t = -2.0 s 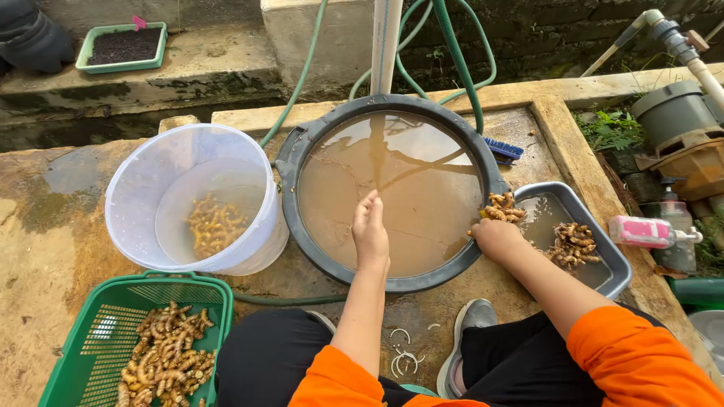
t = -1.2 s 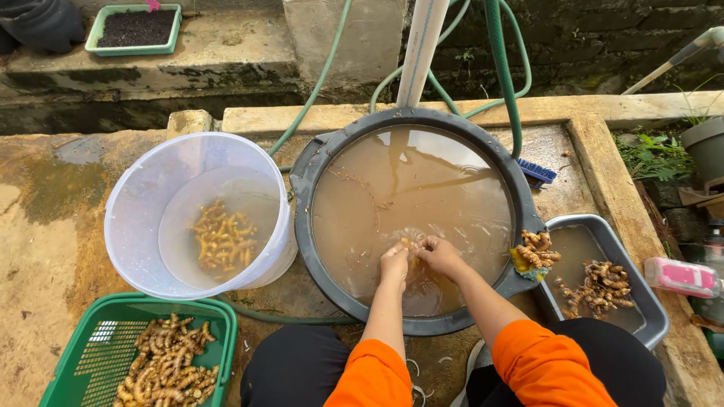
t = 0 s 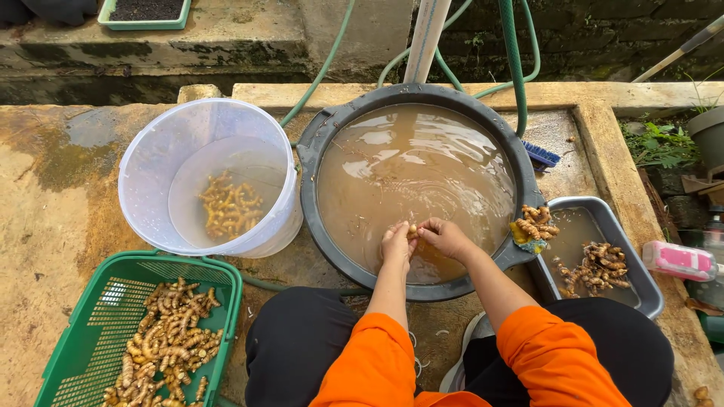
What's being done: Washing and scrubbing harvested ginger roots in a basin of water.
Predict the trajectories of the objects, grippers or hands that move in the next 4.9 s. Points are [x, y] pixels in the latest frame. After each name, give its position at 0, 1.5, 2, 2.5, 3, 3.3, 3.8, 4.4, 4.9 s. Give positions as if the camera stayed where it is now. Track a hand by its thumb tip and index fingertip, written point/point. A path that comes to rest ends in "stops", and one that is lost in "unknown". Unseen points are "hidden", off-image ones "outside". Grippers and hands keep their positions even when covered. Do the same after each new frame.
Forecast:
slender branched yellow ginger root: [412, 231] [409, 230] [419, 226] [421, 223] [409, 231] [415, 217] [426, 238] [409, 229] [407, 227]
left hand: [408, 225]/[405, 223] [411, 229]/[404, 220] [420, 229]/[419, 224] [423, 231]/[419, 220] [412, 239]/[408, 232] [409, 222]/[414, 215] [421, 234]/[423, 230] [404, 228]/[402, 219] [409, 225]/[405, 220]
right hand: [419, 231]/[417, 228] [423, 230]/[421, 230] [425, 222]/[430, 229] [426, 226]/[426, 227] [432, 237]/[435, 237] [419, 219]/[418, 210] [427, 219]/[431, 225] [440, 226]/[435, 231] [422, 229]/[426, 237]

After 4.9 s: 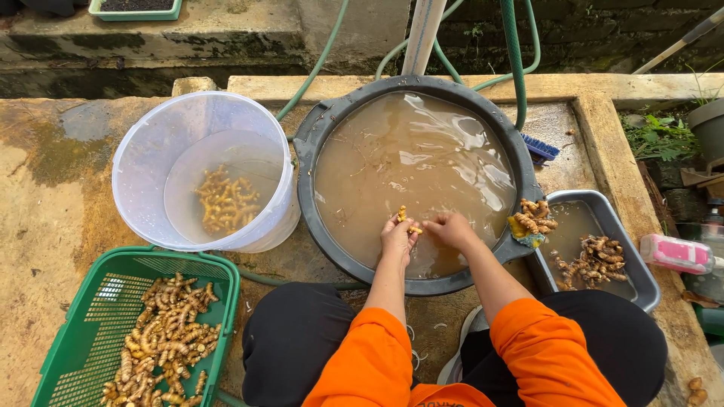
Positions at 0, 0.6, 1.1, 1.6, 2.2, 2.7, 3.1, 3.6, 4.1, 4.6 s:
slender branched yellow ginger root: [407, 220] [418, 219] [402, 219] [416, 216] [423, 216] [422, 223] [406, 211] [410, 218] [403, 225] [416, 228]
left hand: [409, 218]/[405, 213] [421, 205]/[422, 202] [403, 216]/[404, 214] [413, 217]/[420, 224] [420, 224]/[418, 219] [417, 226]/[421, 223] [407, 216]/[409, 211] [406, 218]/[405, 213] [407, 218]/[404, 221] [413, 227]/[408, 219]
right hand: [422, 222]/[427, 230] [422, 203]/[418, 223] [428, 217]/[431, 212] [426, 213]/[423, 221] [423, 217]/[422, 206] [443, 204]/[443, 213] [419, 216]/[415, 209] [425, 215]/[417, 211] [418, 222]/[414, 214] [432, 215]/[428, 214]

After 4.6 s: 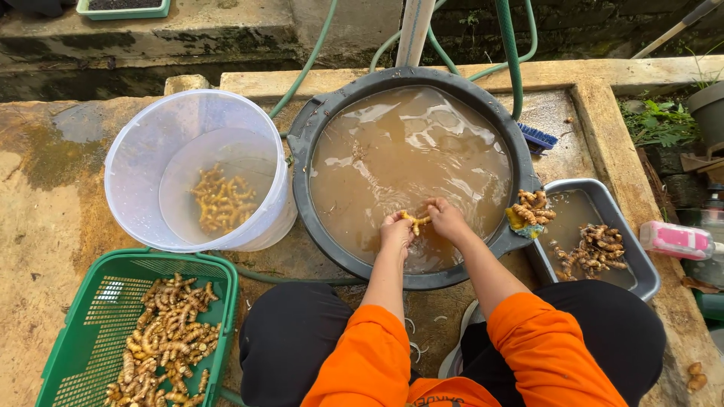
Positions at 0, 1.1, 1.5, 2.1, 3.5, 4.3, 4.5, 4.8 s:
left hand: [412, 219]/[407, 211] [403, 211]/[399, 208] [400, 208]/[401, 204] [415, 223]/[416, 216] [414, 210]/[411, 201] [417, 218]/[415, 209] [419, 219]/[417, 209] [410, 217]/[410, 207]
right hand: [430, 206]/[427, 206] [424, 211]/[419, 201] [411, 219]/[412, 217] [426, 215]/[428, 214] [421, 208]/[425, 182] [422, 214]/[420, 214] [426, 210]/[420, 212] [421, 217]/[419, 215]

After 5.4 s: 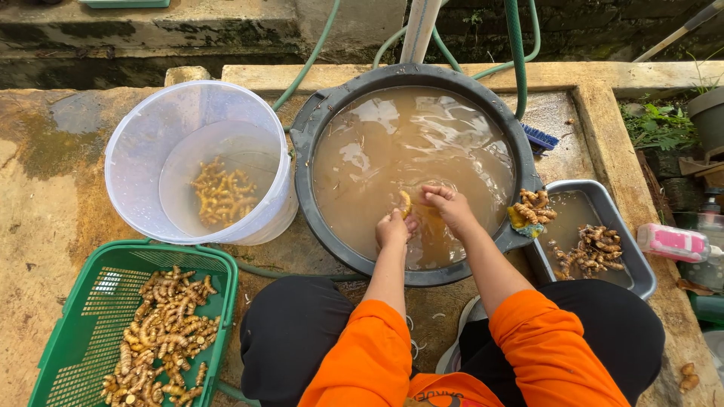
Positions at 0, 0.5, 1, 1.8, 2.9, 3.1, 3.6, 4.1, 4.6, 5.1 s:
slender branched yellow ginger root: [405, 205] [400, 201] [406, 196] [247, 130] hidden hidden hidden hidden hidden hidden
thick knobby brown ginger root: [526, 213] [526, 213] [526, 213] [526, 213] [539, 193] [525, 184] [442, 213] [441, 213] [447, 213] [453, 214]
left hand: [397, 209]/[405, 213] [388, 207]/[403, 209] [405, 205]/[401, 196] [255, 143]/[247, 136] [242, 179]/[213, 165] [310, 160]/[291, 138] [434, 206]/[436, 202] [441, 213]/[442, 212] stops
right hand: [430, 197]/[425, 191] [431, 192]/[427, 187] [435, 191]/[427, 185] [552, 175]/[555, 161] [545, 204]/[546, 201] [537, 186]/[538, 183] [450, 214]/[447, 212] [453, 200]/[449, 207] [453, 199]/[446, 213] [461, 194]/[451, 196]

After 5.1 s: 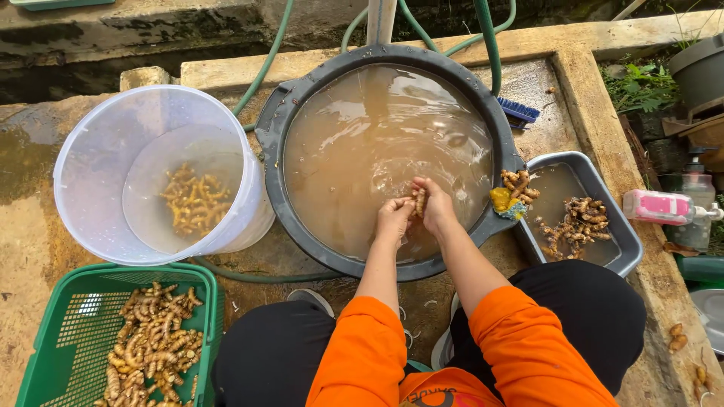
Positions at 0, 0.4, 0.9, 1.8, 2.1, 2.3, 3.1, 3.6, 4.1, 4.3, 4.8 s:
thick knobby brown ginger root: [419, 201] [407, 203] [405, 203] [397, 202] [397, 201] [391, 190] [408, 145] [419, 148] [418, 152] [432, 166] [415, 154]
left hand: [413, 201]/[410, 198] [401, 201]/[399, 188] [405, 206]/[404, 199] [391, 198]/[391, 193] [391, 195]/[392, 188] [391, 193]/[389, 182] [408, 139]/[405, 125] [422, 160]/[416, 137] [422, 164]/[413, 146] [432, 178]/[425, 162] [407, 163]/[404, 146]
right hand: [427, 179]/[417, 182] [412, 188]/[411, 197] [413, 188]/[412, 198] [400, 197]/[401, 201] [402, 191]/[399, 193] [400, 196]/[403, 191] [420, 148]/[429, 142] [434, 157]/[431, 144] [427, 152]/[430, 146] [440, 138]/[445, 136] [449, 149]/[437, 138]

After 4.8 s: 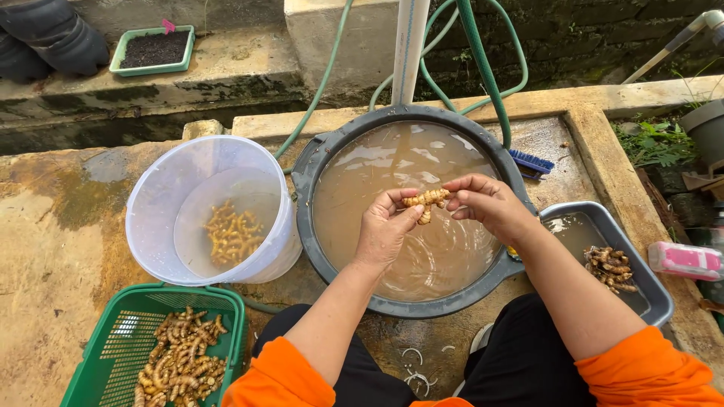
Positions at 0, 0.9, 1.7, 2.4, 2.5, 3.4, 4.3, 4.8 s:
thick knobby brown ginger root: [427, 200] [423, 215] [429, 209] [435, 203] [437, 203] [419, 205] [408, 234] [406, 234]
left hand: [419, 208]/[417, 193] [413, 203]/[418, 213] [426, 219]/[425, 210] [432, 217]/[425, 213] [433, 218]/[427, 213] [421, 213]/[422, 203] [401, 224]/[404, 226] [397, 225]/[407, 224]
right hand: [459, 197]/[448, 187] [437, 221]/[433, 201] [436, 217]/[441, 205] [444, 208]/[453, 206] [448, 202]/[457, 200] [429, 212]/[432, 209] [407, 224]/[406, 228] [414, 220]/[413, 218]

